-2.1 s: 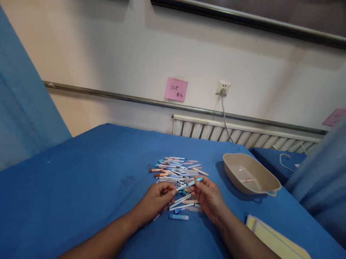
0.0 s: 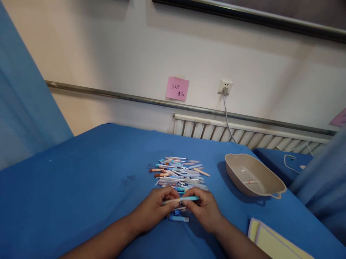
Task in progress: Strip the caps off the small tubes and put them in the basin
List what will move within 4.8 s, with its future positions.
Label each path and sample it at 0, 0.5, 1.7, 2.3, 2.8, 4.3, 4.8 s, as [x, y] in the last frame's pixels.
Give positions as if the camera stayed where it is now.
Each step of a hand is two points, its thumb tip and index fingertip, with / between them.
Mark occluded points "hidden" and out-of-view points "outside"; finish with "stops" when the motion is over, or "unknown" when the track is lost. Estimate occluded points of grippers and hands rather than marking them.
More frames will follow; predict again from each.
teal and grey pen: [181, 199] [181, 201] [181, 199] [181, 197] [176, 182] [176, 185] [183, 189]
small blue pen cap: [177, 212] [177, 212] [177, 212] [177, 212] [177, 212] [193, 183] [199, 180]
left hand: [182, 203]/[180, 205] [180, 205]/[181, 207] [178, 197]/[176, 204] [179, 199]/[176, 202] [175, 187]/[175, 194] [177, 188]/[175, 194] [181, 195]/[179, 197]
right hand: [182, 202]/[183, 202] [184, 201]/[185, 206] [184, 202]/[186, 205] [186, 197]/[188, 200] [193, 187]/[191, 191] [196, 183]/[192, 180] [202, 179]/[199, 176]

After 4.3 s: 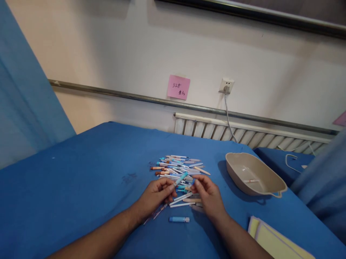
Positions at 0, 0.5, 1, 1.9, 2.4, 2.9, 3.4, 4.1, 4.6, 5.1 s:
teal and grey pen: [176, 183] [183, 187] [182, 188] [181, 188] [182, 189] [182, 190] stops
left hand: [178, 186]/[175, 191] [181, 192]/[179, 195] [181, 193]/[179, 196] [180, 192]/[178, 196] [179, 193]/[177, 199] [179, 193]/[178, 199] [180, 194]/[178, 202] stops
right hand: [196, 181]/[193, 178] [202, 177]/[199, 174] [202, 178]/[199, 175] [202, 179]/[200, 175] [198, 181]/[197, 180] [197, 181]/[199, 185] [200, 180]/[196, 191] [204, 178]/[197, 182] stops

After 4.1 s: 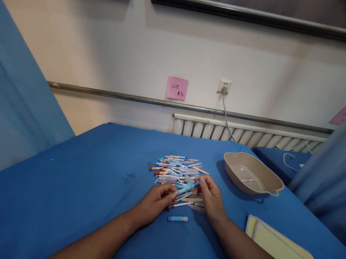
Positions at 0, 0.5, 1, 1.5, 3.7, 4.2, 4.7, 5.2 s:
teal and grey pen: [182, 191] [181, 191] [181, 191] [181, 174] [244, 171] [250, 176] stops
small blue pen cap: [197, 183] [196, 184] [196, 184] [191, 159] [261, 170] [261, 177] stops
left hand: [179, 194]/[177, 202] [179, 195]/[177, 202] [179, 195]/[178, 202] [181, 180]/[181, 187] [246, 168]/[243, 163] [220, 158]/[218, 157] [151, 176]/[153, 172] [163, 190]/[167, 193]
right hand: [201, 178]/[195, 182] [200, 179]/[196, 183] [200, 178]/[195, 183] [208, 170]/[198, 174] unknown

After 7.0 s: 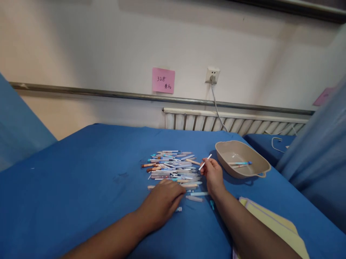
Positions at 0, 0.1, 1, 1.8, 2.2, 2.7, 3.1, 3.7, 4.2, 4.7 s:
thin white pen refill: [205, 163] [205, 163] [200, 165] [196, 168] [193, 172] [192, 172] [191, 172] [191, 173] [192, 170] [193, 168]
translucent greyish pen barrel: [194, 199] [194, 199] [187, 182] [163, 165] [161, 167] hidden hidden hidden [164, 168] [169, 172]
left hand: [182, 197]/[187, 197] [191, 200]/[194, 200] [185, 188]/[187, 188] [168, 168]/[166, 165] [168, 168]/[164, 169] [169, 173]/[173, 173] [170, 177]/[170, 179] [169, 179]/[168, 181] [173, 169]/[166, 175] [178, 175]/[174, 177]
right hand: [205, 159]/[204, 162] [205, 158]/[203, 162] [200, 160]/[199, 166] [194, 164]/[195, 169] [191, 168]/[193, 174] [189, 169]/[191, 174] [189, 169]/[191, 174] [188, 169]/[190, 175] [192, 165]/[192, 171] [194, 165]/[192, 169]

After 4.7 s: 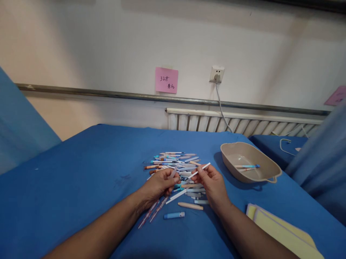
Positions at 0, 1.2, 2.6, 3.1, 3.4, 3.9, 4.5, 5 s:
thin white pen refill: [198, 171] [190, 182] [200, 172] [200, 172] [195, 174] [197, 175] [202, 171] [202, 170]
translucent greyish pen barrel: [172, 175] [174, 177] [172, 176] [173, 176] [173, 176] [174, 178] [176, 182] [176, 186]
left hand: [182, 178]/[178, 180] [182, 179]/[181, 186] [183, 179]/[178, 180] [183, 180]/[179, 181] [183, 180]/[179, 182] [185, 180]/[181, 183] [178, 173]/[185, 178] [181, 177]/[184, 181]
right hand: [199, 168]/[197, 172] [188, 178]/[184, 179] [204, 167]/[200, 172] [203, 167]/[200, 172] [197, 170]/[195, 174] [191, 175]/[189, 179] [198, 170]/[196, 174] [199, 169]/[197, 174]

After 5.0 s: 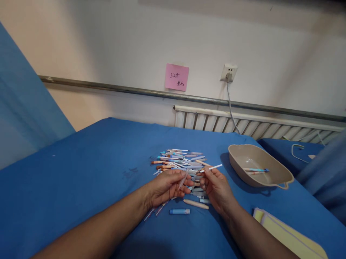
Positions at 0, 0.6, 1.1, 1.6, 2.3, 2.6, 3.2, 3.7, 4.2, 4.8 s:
thin white pen refill: [210, 168] [210, 168] [202, 174] [195, 181] [190, 175] [187, 173] [175, 159] [176, 160] [181, 163] [187, 173]
translucent greyish pen barrel: [182, 181] [185, 179] [188, 182] [186, 186] [184, 184] [181, 182] [171, 168] [172, 170] [176, 168] [180, 175]
pink patterned pen tube: [162, 207] [162, 207] [162, 207] [162, 207] [162, 207] [162, 207] [162, 207] [169, 209] [205, 165] [212, 170]
left hand: [188, 173]/[191, 178] [192, 180]/[189, 184] [194, 183]/[192, 187] [194, 183]/[193, 190] [190, 179]/[192, 177] [188, 175]/[191, 174] [176, 162]/[179, 159] [177, 163]/[179, 159] [181, 167]/[183, 164] [187, 176]/[189, 174]
right hand: [206, 167]/[204, 172] [204, 169]/[202, 172] [197, 175]/[195, 175] [202, 170]/[200, 177] [212, 164]/[206, 169] [207, 167]/[205, 172] [191, 199]/[186, 199] [176, 208]/[170, 208] [207, 168]/[202, 168] [213, 162]/[211, 168]

